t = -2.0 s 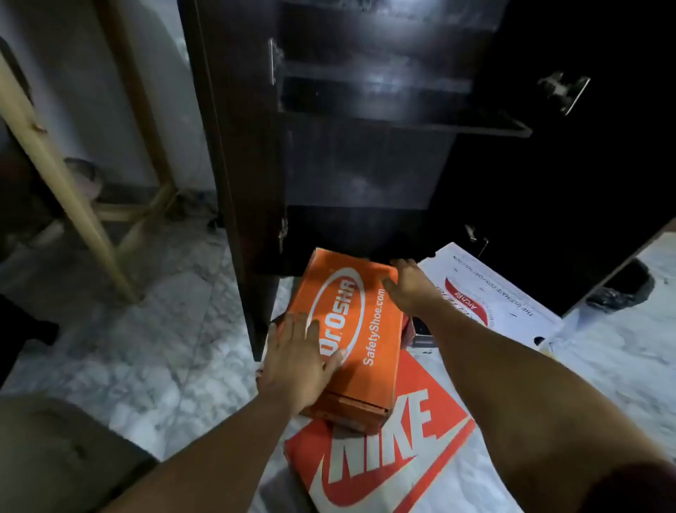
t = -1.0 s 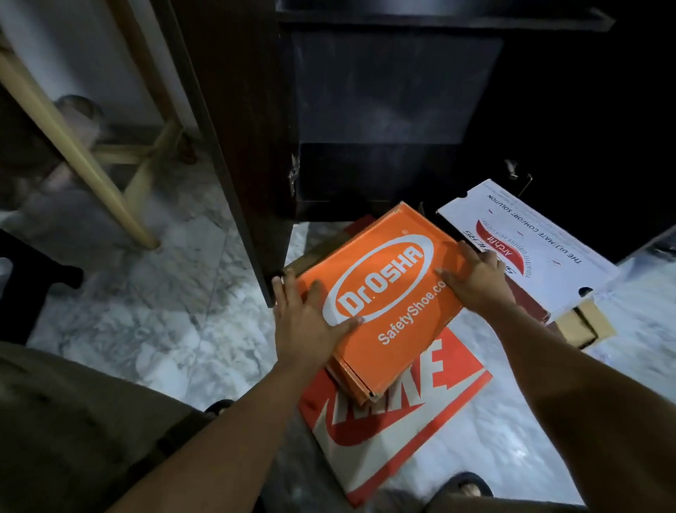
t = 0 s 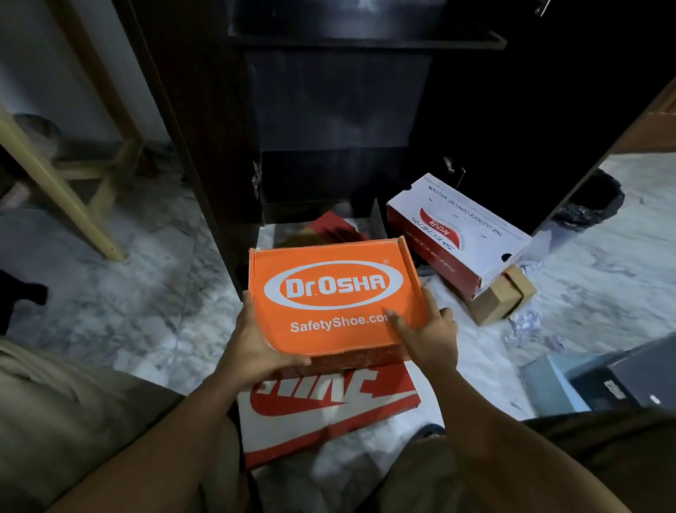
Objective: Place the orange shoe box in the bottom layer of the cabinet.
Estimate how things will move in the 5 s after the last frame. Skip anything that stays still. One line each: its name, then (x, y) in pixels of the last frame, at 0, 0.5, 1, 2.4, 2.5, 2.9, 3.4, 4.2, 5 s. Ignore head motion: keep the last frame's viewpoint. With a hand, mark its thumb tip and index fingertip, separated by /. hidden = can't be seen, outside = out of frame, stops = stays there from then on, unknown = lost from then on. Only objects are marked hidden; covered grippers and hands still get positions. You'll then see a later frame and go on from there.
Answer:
orange Dr.Osha shoe box: (336, 301) (335, 301) (341, 196) (323, 155) (323, 152) (317, 148) stops
left hand: (314, 358)/(269, 288) (306, 359)/(263, 280) (309, 253)/(260, 176) (305, 175)/(281, 155) (308, 168)/(279, 158) (301, 158)/(274, 158) (296, 155)/(257, 145) (318, 177)/(284, 157) (331, 310)/(287, 286)
right hand: (388, 308)/(423, 287) (381, 347)/(411, 287) (399, 241)/(426, 176) (348, 166)/(363, 143) (347, 165)/(366, 142) (338, 158)/(356, 137) (336, 151)/(359, 136) (357, 166)/(382, 148) (354, 277)/(372, 238)

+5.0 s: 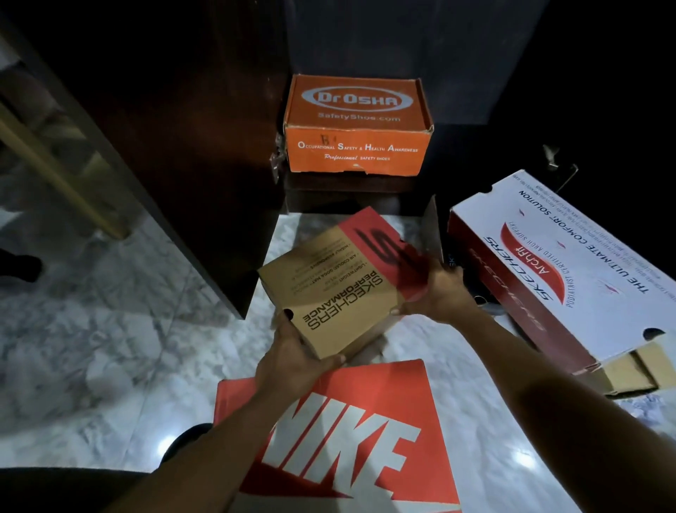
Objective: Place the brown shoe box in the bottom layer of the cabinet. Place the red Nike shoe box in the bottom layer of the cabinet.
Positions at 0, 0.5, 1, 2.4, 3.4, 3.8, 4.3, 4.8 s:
brown and red Skechers shoe box: (343, 280) (350, 291) (364, 219) (353, 107) (357, 89) (358, 79) stops
red Nike shoe box: (338, 444) (338, 444) (338, 444) (338, 444) (338, 444) (338, 444) outside (317, 464)
left hand: (348, 358)/(295, 309) (321, 356)/(287, 292) (320, 282)/(276, 202) (324, 80)/(279, 68) (330, 80)/(273, 59) (348, 239)/(305, 196) (291, 509)/(240, 400) (299, 501)/(256, 366)
right hand: (387, 312)/(420, 254) (383, 345)/(412, 297) (397, 277)/(441, 220) (394, 84)/(423, 62) (401, 97)/(446, 72) (400, 216)/(431, 182) outside/(403, 386) (389, 503)/(423, 370)

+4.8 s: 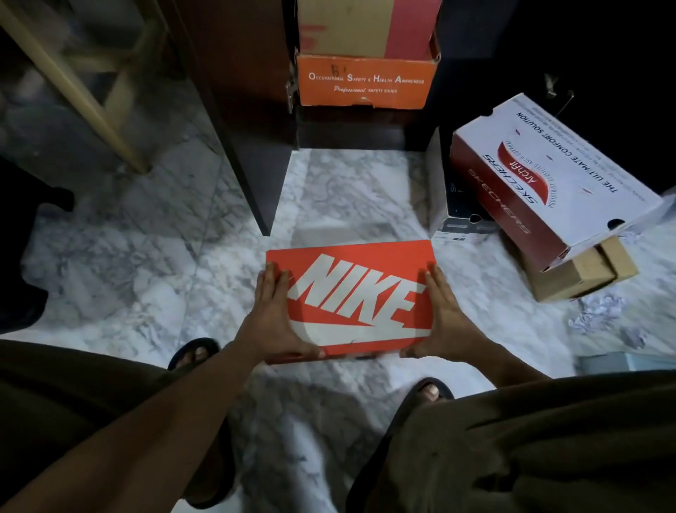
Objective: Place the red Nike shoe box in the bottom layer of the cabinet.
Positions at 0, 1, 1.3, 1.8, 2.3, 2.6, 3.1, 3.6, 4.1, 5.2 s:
red Nike shoe box: (351, 298) (389, 181) outside (430, 14) outside outside outside outside outside outside
white and red Skechers shoe box: (549, 180) (549, 180) (549, 180) (549, 180) (549, 180) (549, 180) (549, 180) (549, 180) (549, 180) (503, 197)
left hand: (329, 354)/(287, 265) (337, 248)/(286, 147) (360, 100)/outside (371, 80)/outside outside outside outside outside outside (520, 143)/(501, 70)
right hand: (398, 355)/(426, 267) (446, 260)/(503, 169) (530, 136)/outside (482, 86)/(535, 0) (464, 8)/outside outside outside outside outside (604, 206)/outside

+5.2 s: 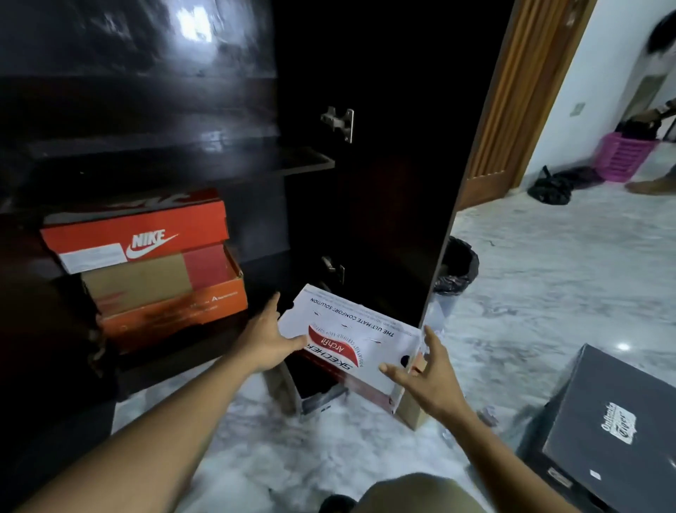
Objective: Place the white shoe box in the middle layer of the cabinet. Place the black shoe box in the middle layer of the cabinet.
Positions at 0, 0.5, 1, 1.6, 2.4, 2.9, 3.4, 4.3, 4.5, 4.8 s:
white and red Skechers shoe box: (349, 341) (350, 349) (342, 331) (286, 160) (271, 150) (282, 137) (290, 129) (293, 144) (293, 147) (294, 152)
black Skechers GoWalk shoe box: (312, 386) (312, 386) (312, 386) (312, 386) (312, 386) (312, 386) (312, 386) (301, 353) (296, 361) (291, 337)
left hand: (309, 339)/(274, 292) (301, 360)/(278, 318) (291, 347)/(279, 315) (217, 152)/(180, 108) (224, 109)/(188, 96) (283, 122)/(260, 105) (290, 130)/(265, 103) (285, 355)/(265, 317) (277, 380)/(265, 342) (269, 358)/(258, 322)
right hand: (380, 367)/(418, 320) (360, 386)/(403, 332) (359, 364)/(408, 309) (318, 175)/(352, 111) (284, 119)/(322, 106) (297, 115)/(321, 109) (303, 139)/(327, 120) (304, 400)/(348, 353) (305, 388)/(349, 352) (311, 369)/(339, 317)

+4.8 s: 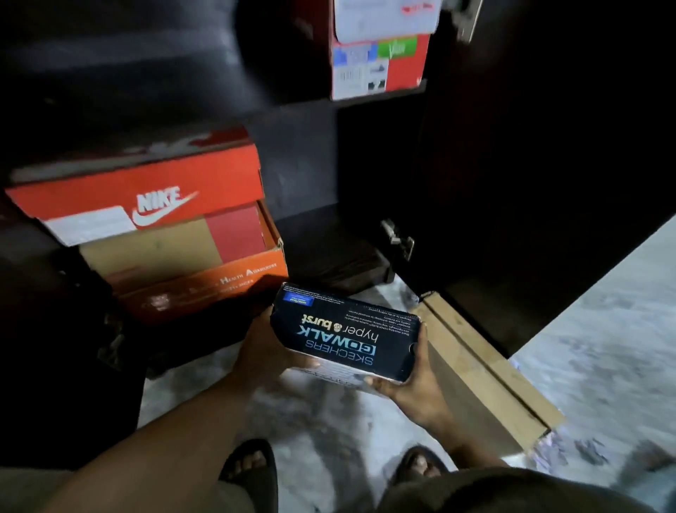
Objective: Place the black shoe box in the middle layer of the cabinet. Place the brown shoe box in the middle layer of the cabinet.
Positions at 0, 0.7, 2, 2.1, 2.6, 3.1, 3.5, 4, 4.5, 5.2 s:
black Skechers GoWalk shoe box: (344, 338) hidden outside outside outside stops
brown shoe box with diamond logo: (488, 376) (488, 376) (488, 376) (488, 376) (488, 376) (469, 366) (421, 373) (397, 375) (384, 311) hidden
left hand: (317, 370)/(301, 315) outside outside outside (443, 265)/(426, 240) (448, 335)/(430, 286) (383, 373)/(369, 319) (365, 416)/(334, 347) (346, 356)/(321, 284) outside
right hand: (371, 387)/(411, 319) outside outside outside (520, 341)/(524, 357) (520, 373)/(514, 391) (461, 394)/(482, 380) (428, 432)/(462, 372) (415, 373)/(475, 299) unknown

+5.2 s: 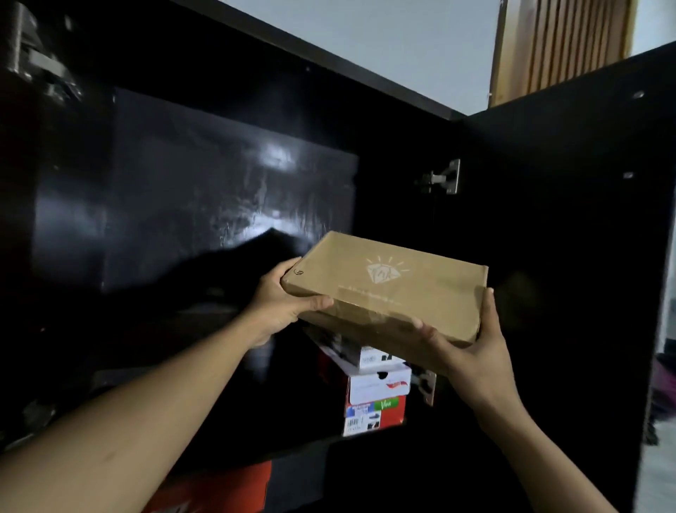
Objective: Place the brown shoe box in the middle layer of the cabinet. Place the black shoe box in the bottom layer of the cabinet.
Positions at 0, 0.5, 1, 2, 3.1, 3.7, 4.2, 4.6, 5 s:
brown shoe box with diamond logo: (386, 296) (380, 289) (366, 280) (382, 300) hidden hidden hidden hidden hidden
left hand: (333, 307)/(307, 263) (347, 271)/(328, 264) (375, 274)/(349, 271) (572, 469)/(496, 389) outside outside outside outside outside
right hand: (414, 325)/(471, 279) (397, 303)/(430, 277) (386, 280)/(392, 274) outside unknown

